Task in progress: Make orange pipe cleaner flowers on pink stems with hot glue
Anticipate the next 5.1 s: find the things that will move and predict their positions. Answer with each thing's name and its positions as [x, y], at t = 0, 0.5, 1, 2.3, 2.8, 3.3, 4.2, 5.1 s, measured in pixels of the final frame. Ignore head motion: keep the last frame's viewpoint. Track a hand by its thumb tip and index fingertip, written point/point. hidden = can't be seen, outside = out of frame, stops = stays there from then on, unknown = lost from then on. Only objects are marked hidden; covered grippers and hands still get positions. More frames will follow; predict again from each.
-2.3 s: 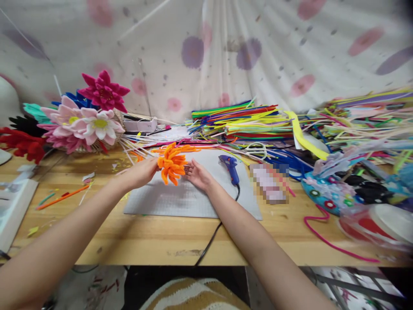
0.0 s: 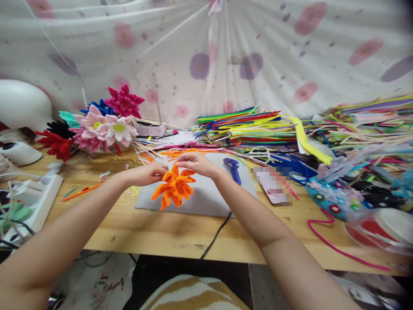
orange pipe cleaner flower on pink stem: [174, 186] [172, 186] [168, 183] [181, 162] [178, 152] [179, 160] [184, 158] [186, 160]
left hand: [167, 178]/[169, 184] [168, 181]/[165, 185] [163, 180]/[162, 184] [185, 155]/[184, 149] [169, 173]/[158, 154] [177, 177]/[170, 152] [180, 165]/[180, 162] [183, 167]/[185, 164]
right hand: [177, 165]/[176, 166] [172, 166]/[173, 169] [180, 165]/[178, 166] [180, 158]/[175, 153] [185, 154]/[179, 156] [184, 163]/[181, 165] [190, 161]/[184, 161] [190, 165]/[185, 166]

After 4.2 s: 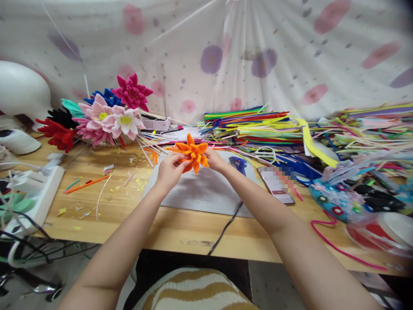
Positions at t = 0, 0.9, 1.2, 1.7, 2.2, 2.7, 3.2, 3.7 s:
left hand: [189, 161]/[189, 158] [193, 163]/[195, 161] [197, 163]/[182, 149] [190, 155]/[188, 156] [193, 153]/[187, 152] [198, 179]/[177, 151] [204, 176]/[181, 150] [204, 178]/[182, 151]

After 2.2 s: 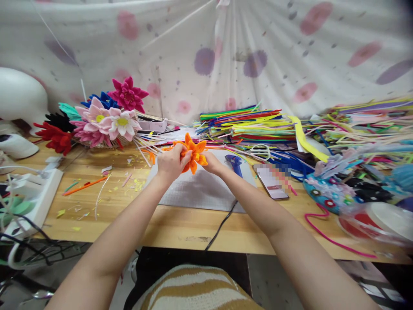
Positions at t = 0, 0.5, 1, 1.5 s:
left hand: [188, 152]/[183, 151] [194, 177]/[173, 151] [199, 173]/[176, 149] [199, 175]/[178, 150]

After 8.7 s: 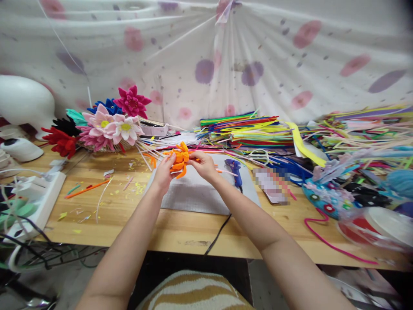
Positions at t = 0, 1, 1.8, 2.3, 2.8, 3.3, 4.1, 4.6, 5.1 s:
orange pipe cleaner flower on pink stem: [180, 159] [173, 150] [166, 153] [166, 154] [171, 155] [172, 154] [175, 156] stops
left hand: [175, 153]/[178, 155] [182, 153]/[180, 153] [167, 155]/[173, 156] [170, 158]/[172, 160] [165, 154]/[178, 159] [172, 157]/[179, 162] [181, 160]/[179, 164] [180, 160]/[178, 163] [184, 163]/[181, 164]
right hand: [187, 161]/[186, 159] [180, 154]/[182, 154] [182, 156]/[184, 156] [171, 154]/[174, 150] [177, 152]/[182, 152] [178, 155]/[183, 154] [182, 158]/[183, 154] [184, 166]/[186, 164] [182, 168]/[182, 167]

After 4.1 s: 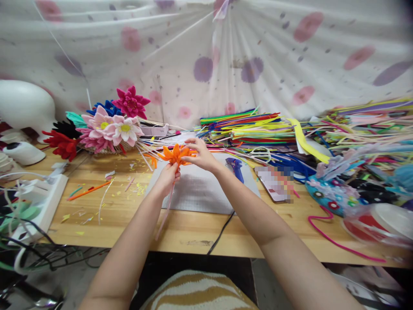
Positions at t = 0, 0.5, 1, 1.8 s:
right hand: [182, 158]/[183, 154] [185, 165]/[187, 164] [183, 168]/[182, 166] [223, 180]/[225, 184]

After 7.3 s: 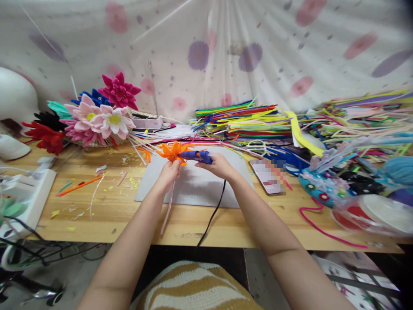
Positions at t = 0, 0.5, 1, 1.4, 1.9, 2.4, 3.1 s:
blue hot glue gun: [199, 157] [199, 158] [208, 153] [202, 157] [200, 162] [221, 147] [231, 156]
left hand: [182, 161]/[181, 164] [183, 160]/[182, 165] [182, 160]/[185, 162] [182, 160]/[184, 163] [181, 161]/[185, 164] [174, 155]/[185, 163] [179, 159]/[177, 165]
right hand: [195, 165]/[195, 158] [196, 166]/[196, 160] [205, 161]/[202, 164] [198, 166]/[199, 164] [198, 170]/[197, 161] [222, 149]/[212, 158] [226, 159]/[232, 160]

